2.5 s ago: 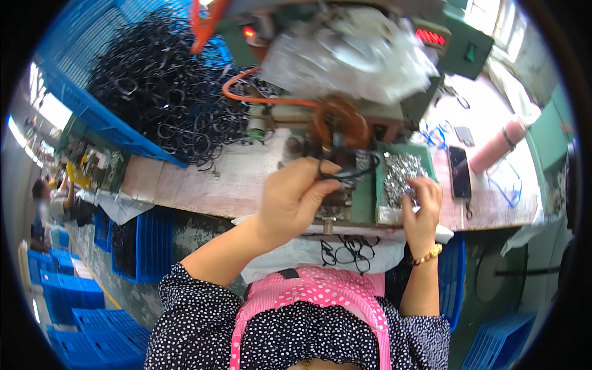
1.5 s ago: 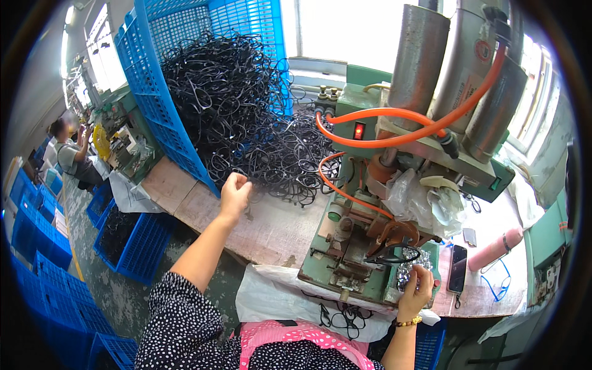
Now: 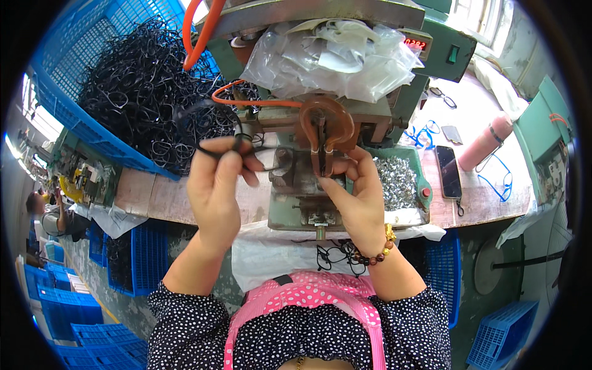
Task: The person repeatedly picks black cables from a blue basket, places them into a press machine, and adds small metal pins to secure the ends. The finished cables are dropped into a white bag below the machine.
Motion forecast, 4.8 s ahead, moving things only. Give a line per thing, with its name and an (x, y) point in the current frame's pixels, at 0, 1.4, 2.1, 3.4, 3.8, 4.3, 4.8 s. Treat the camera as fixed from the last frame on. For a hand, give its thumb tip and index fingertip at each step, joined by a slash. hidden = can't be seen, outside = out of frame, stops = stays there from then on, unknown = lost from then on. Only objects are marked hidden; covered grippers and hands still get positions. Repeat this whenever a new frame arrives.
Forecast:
black plastic eyeglass frame: (236, 139) (346, 169) hidden hidden hidden hidden hidden
left hand: (236, 158)/(244, 147) (330, 188)/(325, 176) (274, 241)/(274, 233) (288, 280)/(282, 278) (284, 282)/(279, 279) (259, 324)/(259, 316) (268, 321)/(267, 314)
right hand: (325, 183)/(338, 148) (386, 188)/(390, 186) (394, 184)/(397, 184) (404, 168)/(404, 164) (404, 174)/(405, 167) (403, 175)/(406, 170) (400, 179)/(400, 174)

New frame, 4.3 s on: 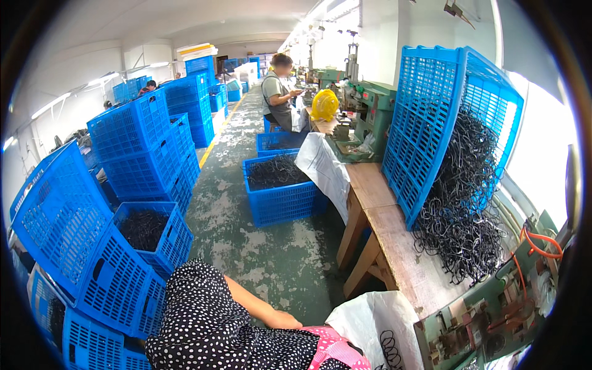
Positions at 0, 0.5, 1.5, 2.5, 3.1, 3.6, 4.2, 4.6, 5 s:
black plastic eyeglass frame: hidden hidden hidden (486, 271) (496, 281) (488, 330) (488, 345) stops
left hand: (296, 336)/(300, 333) (294, 341)/(299, 337) (446, 242)/(451, 236) (481, 265)/(482, 266) (487, 292)/(491, 290) (474, 335)/(481, 328) (475, 339)/(484, 329) (428, 231)/(432, 229) (446, 225)/(448, 223)
right hand: outside outside outside (475, 358)/(479, 356) (473, 337)/(490, 330) outside outside outside outside

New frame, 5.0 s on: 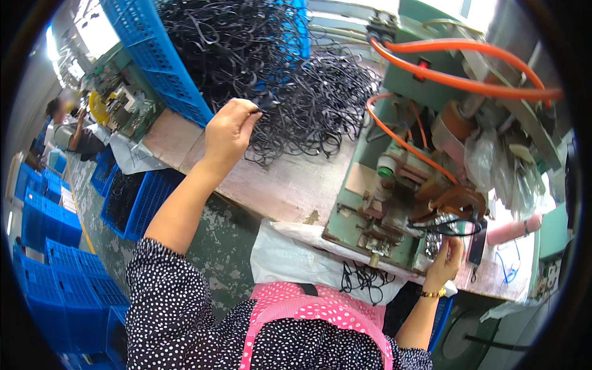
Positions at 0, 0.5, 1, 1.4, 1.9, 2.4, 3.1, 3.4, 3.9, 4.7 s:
black plastic eyeglass frame: (256, 110) (216, 80) (212, 78) (215, 89) (284, 172) (336, 151) (382, 200) (397, 190) (436, 219) (443, 222)
left hand: (252, 116)/(252, 113) (206, 79)/(216, 84) (197, 77)/(208, 79) (202, 84)/(212, 93) (289, 170)/(289, 175) (369, 177)/(371, 164) (398, 221)/(408, 210) (407, 221)/(411, 211) (419, 241)/(424, 220) (228, 67)/(215, 63)
right hand: (446, 243)/(448, 236) (443, 241)/(443, 237) (444, 243)/(446, 236) (446, 243)/(446, 236) (449, 242)/(453, 236) (414, 222)/(430, 205) (424, 226)/(438, 206) (451, 232)/(463, 218) (436, 247)/(442, 239) (445, 241)/(446, 234)

